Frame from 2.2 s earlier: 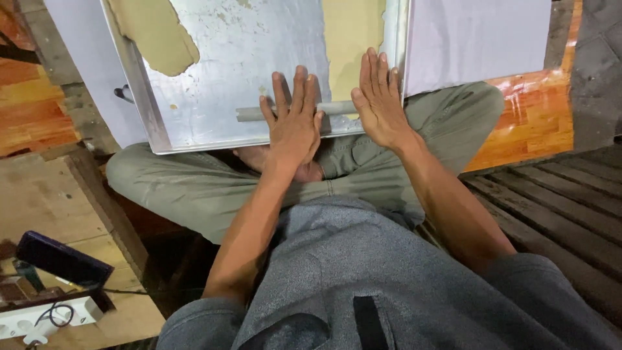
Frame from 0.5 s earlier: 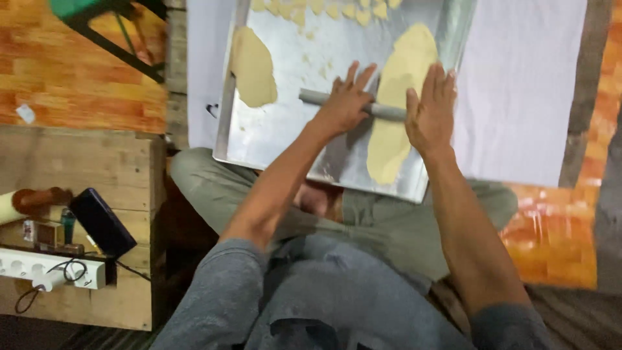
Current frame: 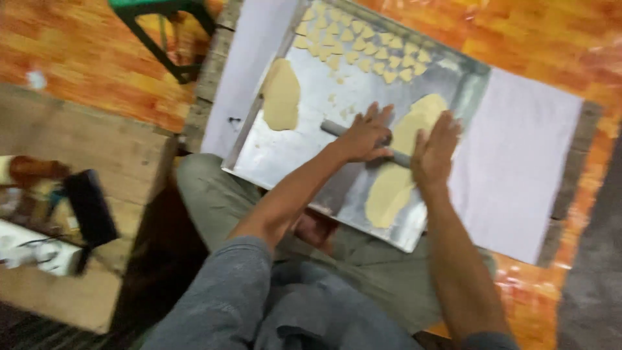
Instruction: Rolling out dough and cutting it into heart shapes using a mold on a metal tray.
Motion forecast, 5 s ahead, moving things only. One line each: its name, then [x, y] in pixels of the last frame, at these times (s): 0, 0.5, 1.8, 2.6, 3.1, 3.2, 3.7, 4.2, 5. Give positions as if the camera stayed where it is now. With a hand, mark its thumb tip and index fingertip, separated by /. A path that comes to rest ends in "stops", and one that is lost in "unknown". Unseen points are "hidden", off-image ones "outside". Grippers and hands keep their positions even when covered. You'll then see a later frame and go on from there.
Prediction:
gray pipe rolling pin: [371, 145] [364, 149] [369, 140] [367, 160] [373, 168] [377, 166] [373, 161] [373, 155] [366, 197]
left hand: [390, 155]/[386, 139] [397, 128]/[385, 100] [396, 127]/[394, 96] [389, 160]/[387, 132] [378, 177]/[382, 165] [380, 176]/[386, 162] [396, 169]/[401, 147] [396, 150]/[393, 123] [363, 200]/[373, 190]
right hand: [420, 131]/[446, 113] [406, 134]/[434, 117] [416, 118]/[439, 101] [409, 157]/[430, 137] [429, 165]/[437, 146] [427, 168]/[434, 150] [416, 149]/[433, 127] [412, 142]/[430, 122] [445, 195]/[445, 176]

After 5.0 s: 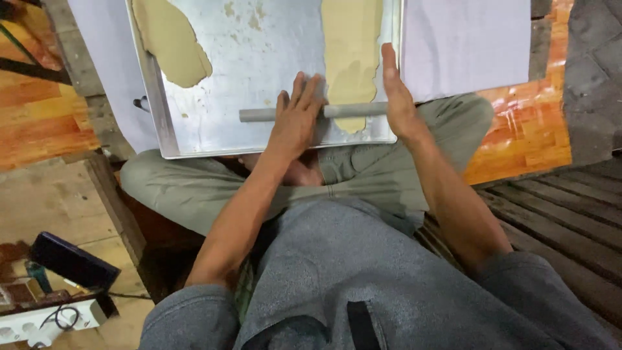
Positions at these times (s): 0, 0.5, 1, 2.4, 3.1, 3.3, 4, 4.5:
gray pipe rolling pin: [314, 112] [306, 65] [304, 82] [316, 125] [309, 75] [308, 67] [310, 46] [308, 31]
left hand: [314, 116]/[320, 101] [323, 45]/[305, 11] [320, 83]/[306, 50] [308, 136]/[311, 118] [317, 55]/[307, 21] [312, 36]/outside outside [323, 5]/outside
right hand: [391, 71]/[388, 49] [342, 24]/outside [342, 66]/[357, 32] [398, 112]/[398, 82] [343, 33]/outside [347, 14]/outside outside outside

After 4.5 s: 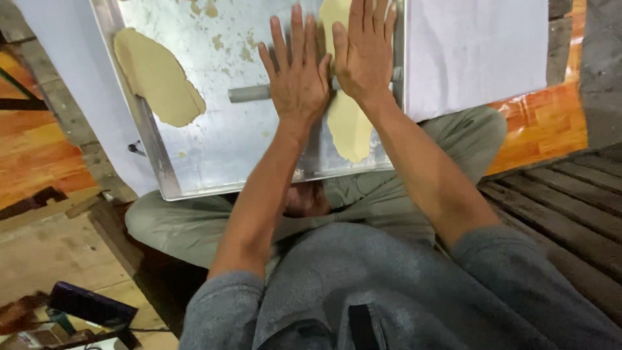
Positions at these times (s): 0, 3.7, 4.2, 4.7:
gray pipe rolling pin: [315, 85] [308, 13] [312, 9] [317, 21]
left hand: [329, 54]/[309, 18] outside outside outside

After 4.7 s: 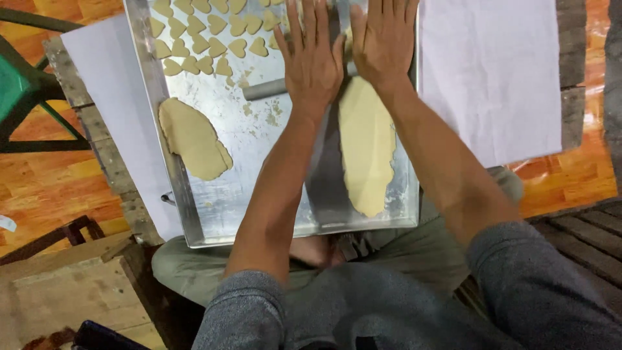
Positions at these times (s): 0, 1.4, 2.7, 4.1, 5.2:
gray pipe rolling pin: [325, 77] [333, 175] [341, 184] stops
folded oval piece of dough: [194, 139] [194, 139] [186, 142] [225, 195] [225, 195]
heart-shaped dough cutout: hidden [296, 46] [296, 46] [296, 46] [173, 77]
left hand: [343, 35]/outside [325, 164]/[324, 147] [221, 164]/[199, 140] [279, 94]/[272, 73] [179, 81]/[178, 86]

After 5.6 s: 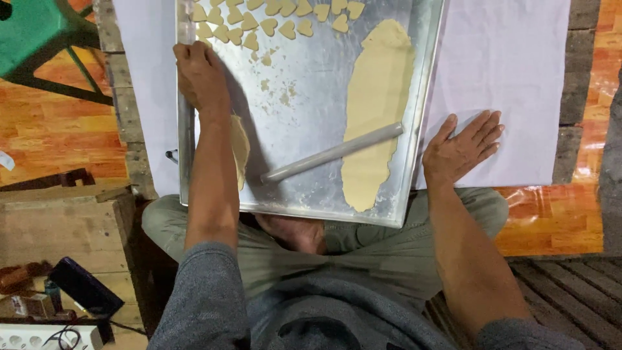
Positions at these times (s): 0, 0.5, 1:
left hand: [208, 54]/[207, 51] [206, 46]/[207, 36] [342, 42]/[345, 16]

